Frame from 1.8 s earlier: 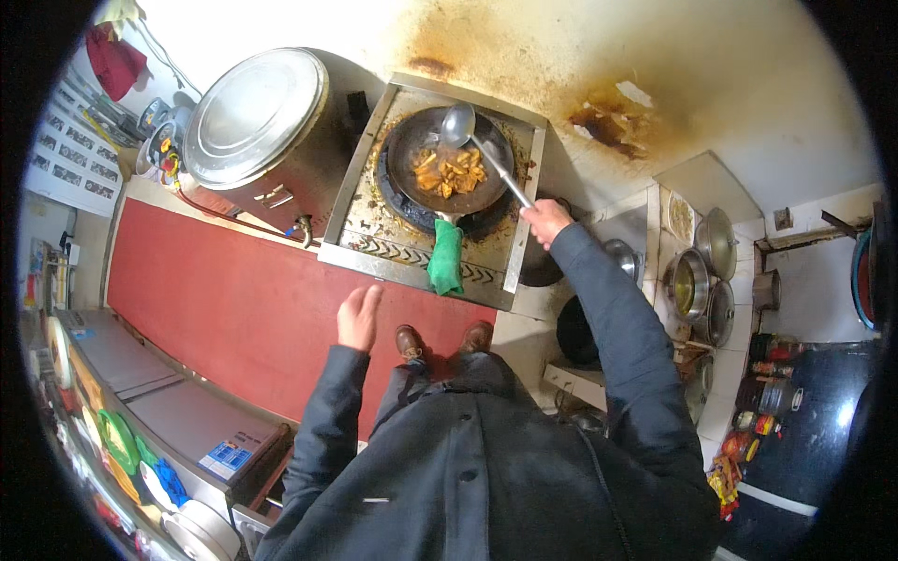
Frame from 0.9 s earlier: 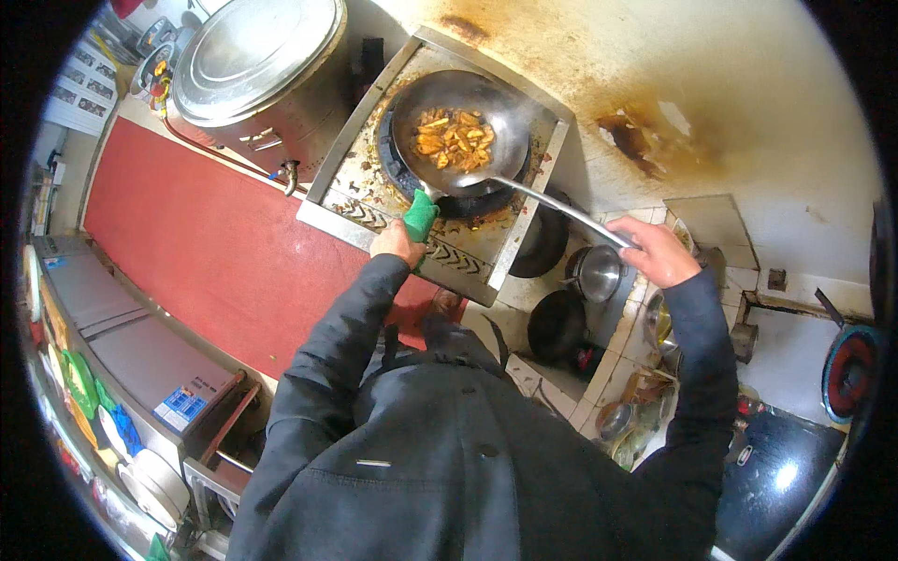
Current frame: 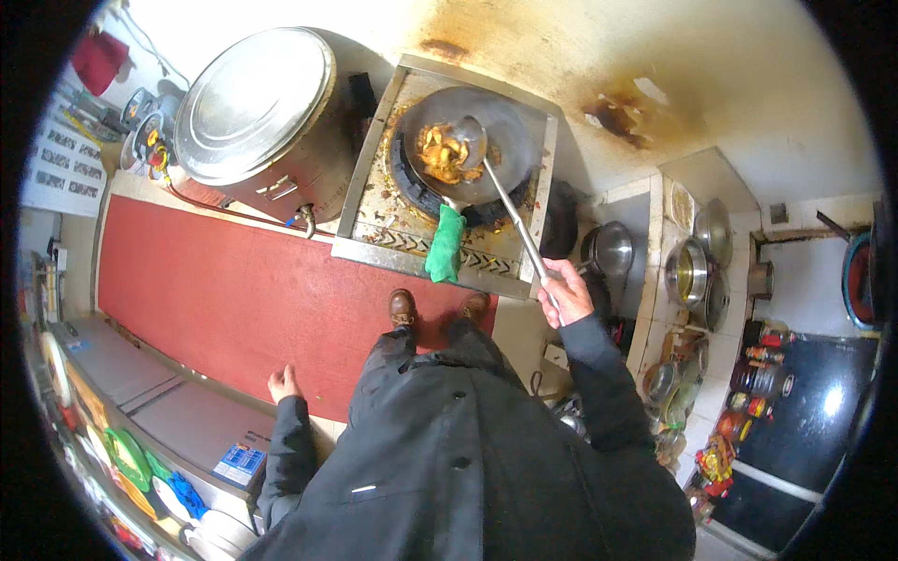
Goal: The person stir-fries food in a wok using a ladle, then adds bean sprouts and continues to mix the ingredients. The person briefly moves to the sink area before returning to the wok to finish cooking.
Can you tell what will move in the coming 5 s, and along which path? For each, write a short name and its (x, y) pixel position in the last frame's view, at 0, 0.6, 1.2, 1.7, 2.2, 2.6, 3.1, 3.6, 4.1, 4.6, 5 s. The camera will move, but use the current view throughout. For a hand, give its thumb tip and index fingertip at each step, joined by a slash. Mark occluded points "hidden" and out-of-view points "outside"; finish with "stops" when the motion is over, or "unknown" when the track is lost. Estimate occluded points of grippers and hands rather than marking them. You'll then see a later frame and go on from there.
long-handled steel ladle: (502, 195) (510, 174) (536, 181) (479, 213) (500, 162) (554, 205) (528, 195) (482, 206) (486, 173) (572, 206) (542, 157)
left hand: (291, 362)/(289, 367) (306, 395)/(299, 395) (298, 391)/(288, 388) (264, 385)/(264, 386) (271, 389)/(269, 389) (281, 390)/(279, 389) (281, 392)/(279, 392) (276, 386)/(275, 385) (280, 384)/(275, 382) (273, 386)/(273, 387) (276, 395)/(271, 394)
right hand: (544, 278)/(540, 264) (531, 231)/(533, 220) (553, 254)/(558, 240) (508, 287)/(509, 274) (524, 218)/(526, 205) (614, 242)/(601, 225) (533, 244)/(536, 236) (500, 268)/(505, 255) (514, 226)/(513, 212) (619, 225)/(609, 214) (562, 210)/(562, 197)

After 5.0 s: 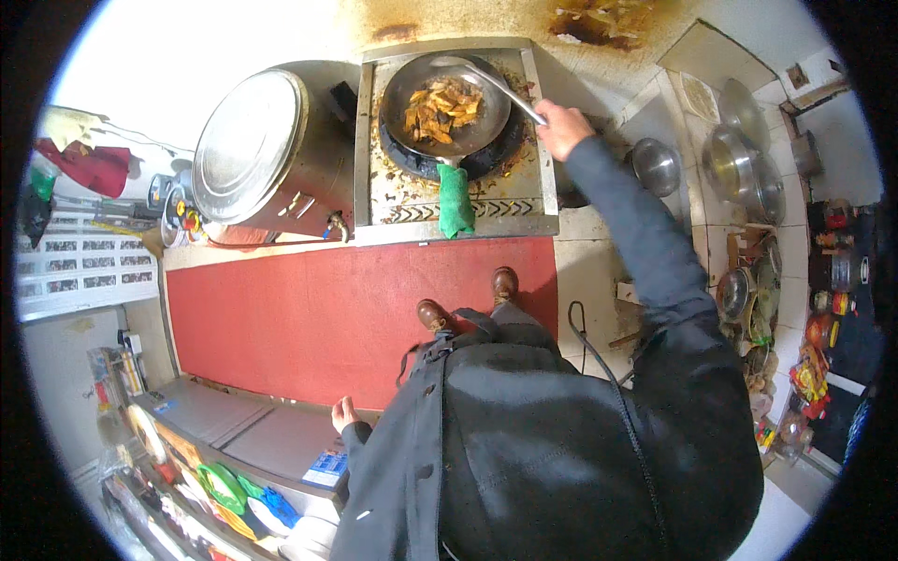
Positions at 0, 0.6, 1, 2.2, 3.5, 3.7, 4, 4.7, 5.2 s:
long-handled steel ladle: (500, 86) (498, 143) (540, 110) (491, 149) (454, 142) (493, 113) (520, 96) (465, 145) (474, 110)
left hand: (344, 396)/(341, 397) (344, 382)/(346, 384) (344, 384)/(347, 385) (336, 375)/(336, 376) (347, 343)/(359, 345) (352, 338)/(360, 341) (345, 330)/(345, 333) (334, 314)/(342, 318) (369, 360)/(369, 367)
right hand: (542, 128)/(538, 115) (561, 172)/(552, 164) (586, 159)/(582, 151) (535, 201)/(521, 206) (501, 216)/(498, 230) (540, 191)/(545, 195) (564, 161)/(570, 153) (527, 200)/(528, 186) (543, 132)/(533, 123)

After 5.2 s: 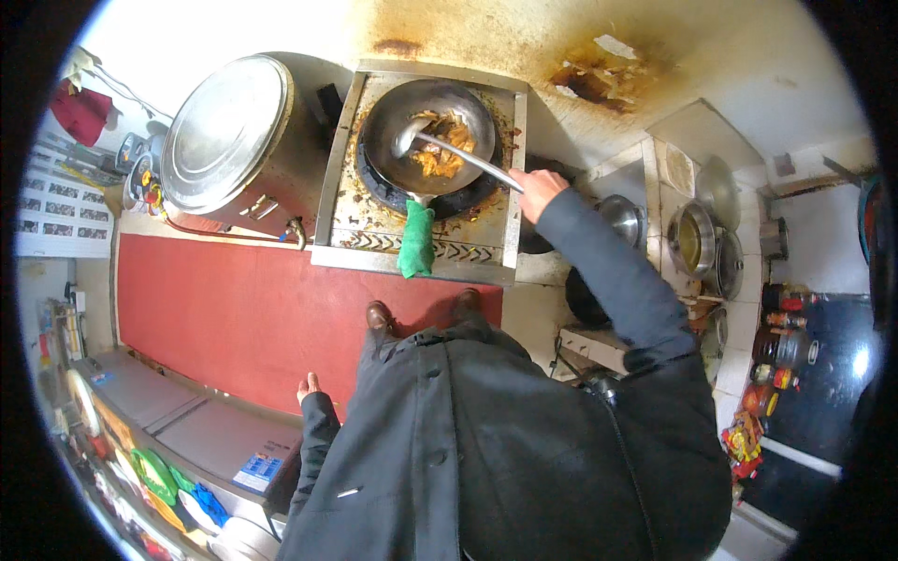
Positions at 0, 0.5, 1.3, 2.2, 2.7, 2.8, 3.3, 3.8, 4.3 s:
long-handled steel ladle: (463, 154) (505, 161) (470, 134) (471, 155) (453, 164) (461, 156) (473, 161) (473, 185) (510, 140)
left hand: (308, 371)/(308, 376) (420, 266)/(392, 253) (426, 258)/(401, 245) (426, 256)/(401, 242) (424, 257)/(400, 241) (423, 257)/(400, 242) (423, 256)/(397, 242) (396, 273)/(376, 256) (398, 446)/(394, 445)
right hand: (525, 192)/(518, 180) (580, 180)/(560, 165) (543, 156)/(528, 140) (542, 183)/(530, 165) (524, 203)/(513, 186) (531, 204)/(522, 184) (528, 215)/(523, 195) (542, 253)/(538, 234) (519, 216)/(522, 226)

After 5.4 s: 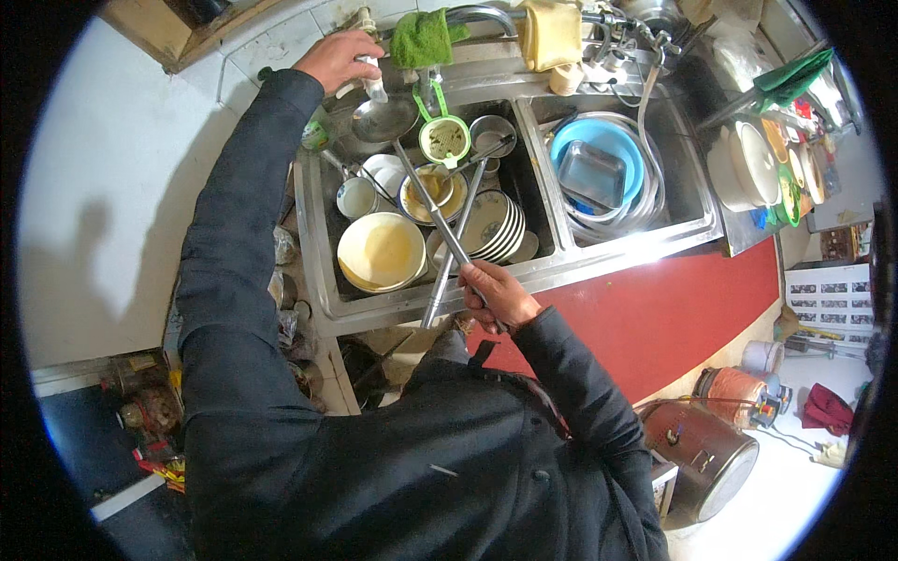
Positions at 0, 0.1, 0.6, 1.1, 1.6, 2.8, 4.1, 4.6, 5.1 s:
long-handled steel ladle: (425, 199) (423, 198) (418, 191) (431, 204) (446, 202) (448, 229) (652, 532) outside outside
white tap handle: (365, 62) (364, 65) (366, 60) (367, 64) (365, 56) (345, 67) hidden hidden hidden
left hand: (370, 73)/(376, 55) (373, 74)/(376, 57) (385, 70)/(376, 56) (388, 69)/(377, 55) (382, 62)/(371, 42) (340, 74)/(345, 48) (679, 363)/(678, 343) (662, 483)/(665, 474) (624, 515)/(636, 504)
right hand: (470, 268)/(465, 288) (466, 264)/(461, 284) (463, 261)/(460, 281) (472, 273)/(471, 294) (484, 276)/(481, 296) (482, 307)/(470, 308) (597, 556)/(586, 554) outside outside

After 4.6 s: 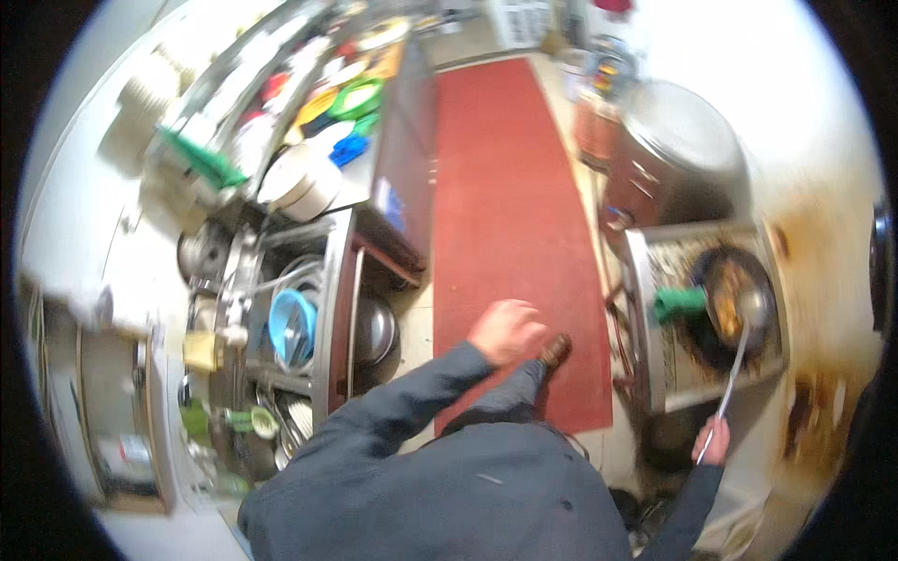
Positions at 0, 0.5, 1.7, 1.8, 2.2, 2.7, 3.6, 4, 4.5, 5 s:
long-handled steel ladle: (734, 370) (747, 344) (748, 311) (751, 299) (728, 294) (739, 304) (733, 321) (731, 310) (754, 327) (754, 321)
wok with green cloth-wrapped handle: (738, 299) (720, 269) (732, 272) (732, 272) (729, 264) (731, 272) (739, 276) stops
left hand: (532, 327)/(531, 315) (653, 319)/(648, 295) (573, 292)/(565, 292) (571, 294)/(565, 294) (645, 319)/(643, 297) (651, 330)/(645, 309) (532, 266)/(519, 269) (523, 247)/(512, 249) (523, 246)/(509, 247) (624, 291)/(624, 281)
right hand: (714, 413)/(709, 419) (723, 389)/(739, 378) (757, 375)/(761, 357) (752, 368)/(757, 353) (706, 344)/(715, 340) (707, 365)/(718, 355) (702, 389)/(712, 378) (692, 357)/(701, 355) (711, 371)/(724, 367) (740, 391)/(749, 374)

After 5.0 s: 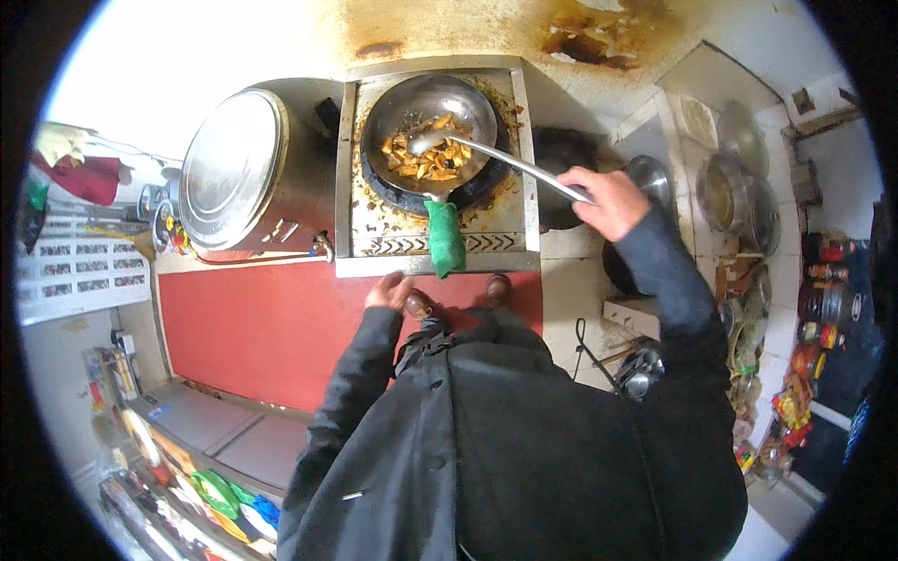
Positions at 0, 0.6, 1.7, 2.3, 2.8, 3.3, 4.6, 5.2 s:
long-handled steel ladle: (498, 154) (508, 148) (530, 140) (504, 156) (504, 150) (497, 182) (504, 152) (509, 151)
left hand: (412, 285)/(401, 275) (451, 257)/(419, 249) (413, 262)/(426, 262) (396, 324)/(403, 325) (459, 251)/(440, 253) (440, 253)/(428, 251) (453, 252)/(427, 240) (454, 245)/(430, 239)
right hand: (579, 205)/(563, 182) (577, 188)/(563, 169) (573, 230)/(580, 238) (547, 226)/(548, 218) (556, 238)/(556, 232) (554, 249)/(554, 248) (609, 189)/(586, 161) (537, 216)/(539, 201)

